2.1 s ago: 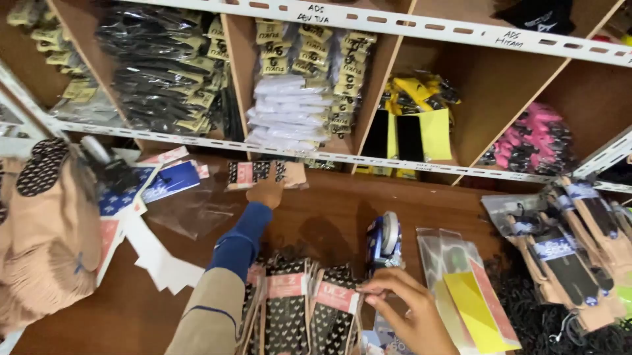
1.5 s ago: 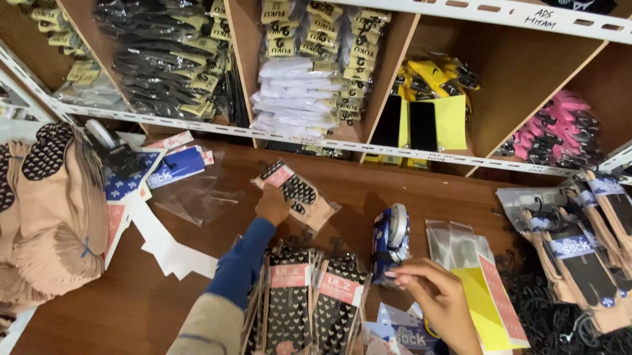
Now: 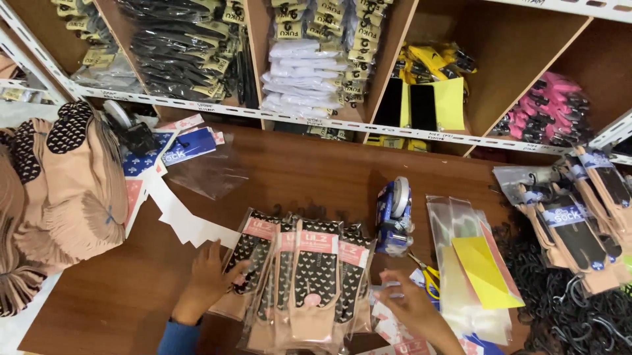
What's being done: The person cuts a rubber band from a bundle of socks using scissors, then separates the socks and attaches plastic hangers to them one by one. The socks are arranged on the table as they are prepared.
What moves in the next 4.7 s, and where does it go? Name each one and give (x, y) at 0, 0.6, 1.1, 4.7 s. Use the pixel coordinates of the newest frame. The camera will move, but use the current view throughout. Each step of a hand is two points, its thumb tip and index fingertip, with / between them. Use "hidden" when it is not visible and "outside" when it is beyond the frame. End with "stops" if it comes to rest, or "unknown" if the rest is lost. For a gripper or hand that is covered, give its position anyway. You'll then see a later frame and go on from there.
single packaged pair of socks: (315, 281) (314, 290) (271, 295) hidden
stack of packaged socks: (296, 284) (299, 292) (265, 295) hidden
left hand: (246, 264)/(218, 240) (249, 282)/(251, 263) (215, 303)/(215, 277) unknown
right hand: (377, 293)/(380, 278) (344, 286)/(356, 274) (289, 299)/(295, 269) unknown

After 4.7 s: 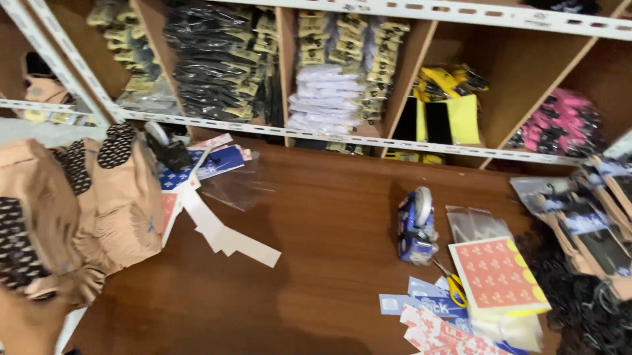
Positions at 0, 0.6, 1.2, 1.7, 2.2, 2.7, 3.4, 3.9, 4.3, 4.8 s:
bundle of beige socks with black soles: hidden hidden (371, 299) (378, 291) (365, 284) (357, 273) (356, 267) (350, 273) (351, 270) (352, 267)
yellow-handled scissors: (452, 283) (452, 283) (452, 283) (455, 281) (451, 280) (451, 280) (394, 230) (371, 229) (367, 223) (368, 220)
blue rubber band: hidden hidden hidden hidden (392, 351) (360, 341) (367, 327) stops

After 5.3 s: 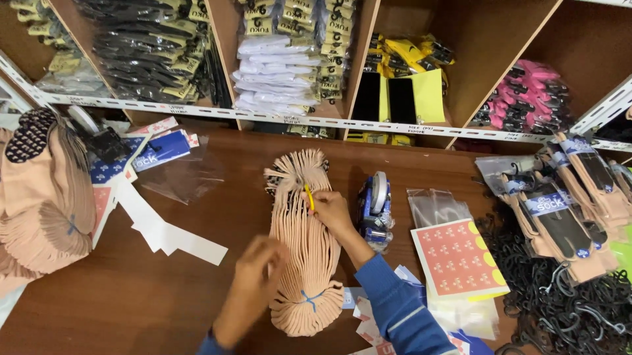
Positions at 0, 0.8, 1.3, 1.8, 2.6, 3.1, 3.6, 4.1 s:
bundle of beige socks with black soles: (304, 245) (306, 240) (307, 239) (307, 237) (308, 243) (308, 243) (307, 244) (333, 251)
yellow-handled scissors: (309, 197) (318, 289) (323, 344) (320, 329) (398, 291) stops
blue tape dispenser: (375, 210) (375, 210) (375, 210) (375, 210) (375, 210) (385, 192) (396, 190) (396, 190)
left hand: (283, 259)/(288, 260) (315, 317)/(311, 307) (312, 317)/(310, 309) (300, 321)/(310, 309) (276, 273)/(266, 244) (273, 240)/(255, 217) (284, 213)/(261, 210) (300, 214)/(330, 219)

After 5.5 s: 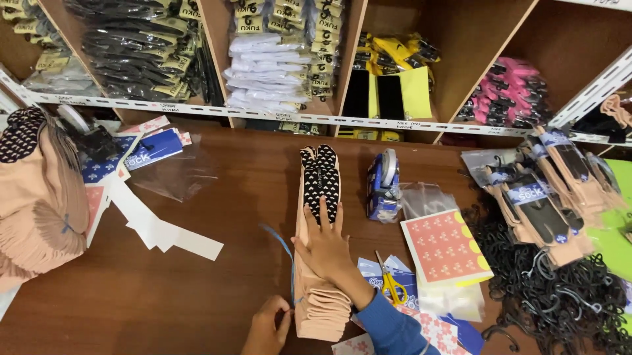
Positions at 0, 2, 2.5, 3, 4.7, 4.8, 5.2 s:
bundle of beige socks with black soles: (321, 247) (322, 239) (327, 221) (324, 235) stops
beige sock pair with heart-patterned soles: (321, 232) (321, 232) (329, 202) (327, 220) (322, 208) (325, 204) (318, 234)
left hand: (287, 312)/(286, 314) (324, 246)/(300, 213) (351, 254)/(364, 220) (330, 296)/(340, 259) (286, 254)/(299, 267) (288, 192)/(316, 208) (323, 175)/(334, 193)

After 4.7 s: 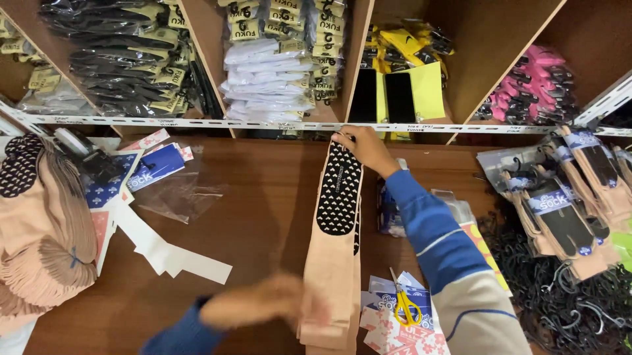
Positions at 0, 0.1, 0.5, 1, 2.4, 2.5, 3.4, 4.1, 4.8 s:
pink and yellow sticker sheet: (481, 258) (481, 258) (481, 258) (462, 264) (457, 220) stops
beige sock pair with heart-patterned soles: (334, 237) (337, 234) (331, 271) (332, 265) stops
bunch of black plastic hangers: hidden hidden hidden (555, 302) (501, 281) (472, 280) (399, 273) (404, 289) (422, 304)
left hand: (298, 292)/(312, 304) (297, 219)/(327, 234) (333, 201)/(345, 216) (347, 220)/(344, 223) (346, 221)/(348, 223) stops
right hand: (332, 137)/(341, 144) (335, 134)/(341, 138) (346, 306)/(331, 292) (475, 258)/(491, 244) (521, 282)/(510, 261) (506, 279)/(493, 268) (418, 280)/(409, 268) (415, 270)/(410, 262) (441, 270)/(432, 246)

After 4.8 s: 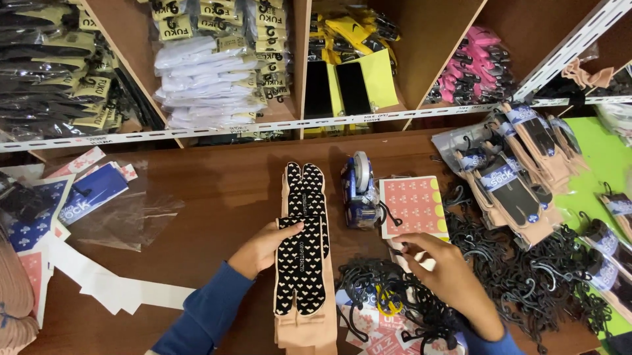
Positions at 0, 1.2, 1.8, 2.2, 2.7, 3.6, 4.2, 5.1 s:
single black plastic hanger: hidden hidden hidden hidden (403, 245) (361, 252) (394, 253) (276, 197)
left hand: (303, 225)/(309, 223) (303, 226)/(307, 224) (309, 224)/(308, 225) (309, 224)/(308, 226) (304, 225)/(307, 224) (304, 226)/(308, 224) (303, 227)/(309, 223) (288, 232)/(272, 235)
right hand: (404, 262)/(393, 239) (390, 266)/(387, 250) (366, 258)/(366, 249) (377, 254)/(374, 249) (417, 254)/(420, 251) (395, 261)/(369, 256) (400, 262)/(404, 244) (289, 204)/(286, 202)

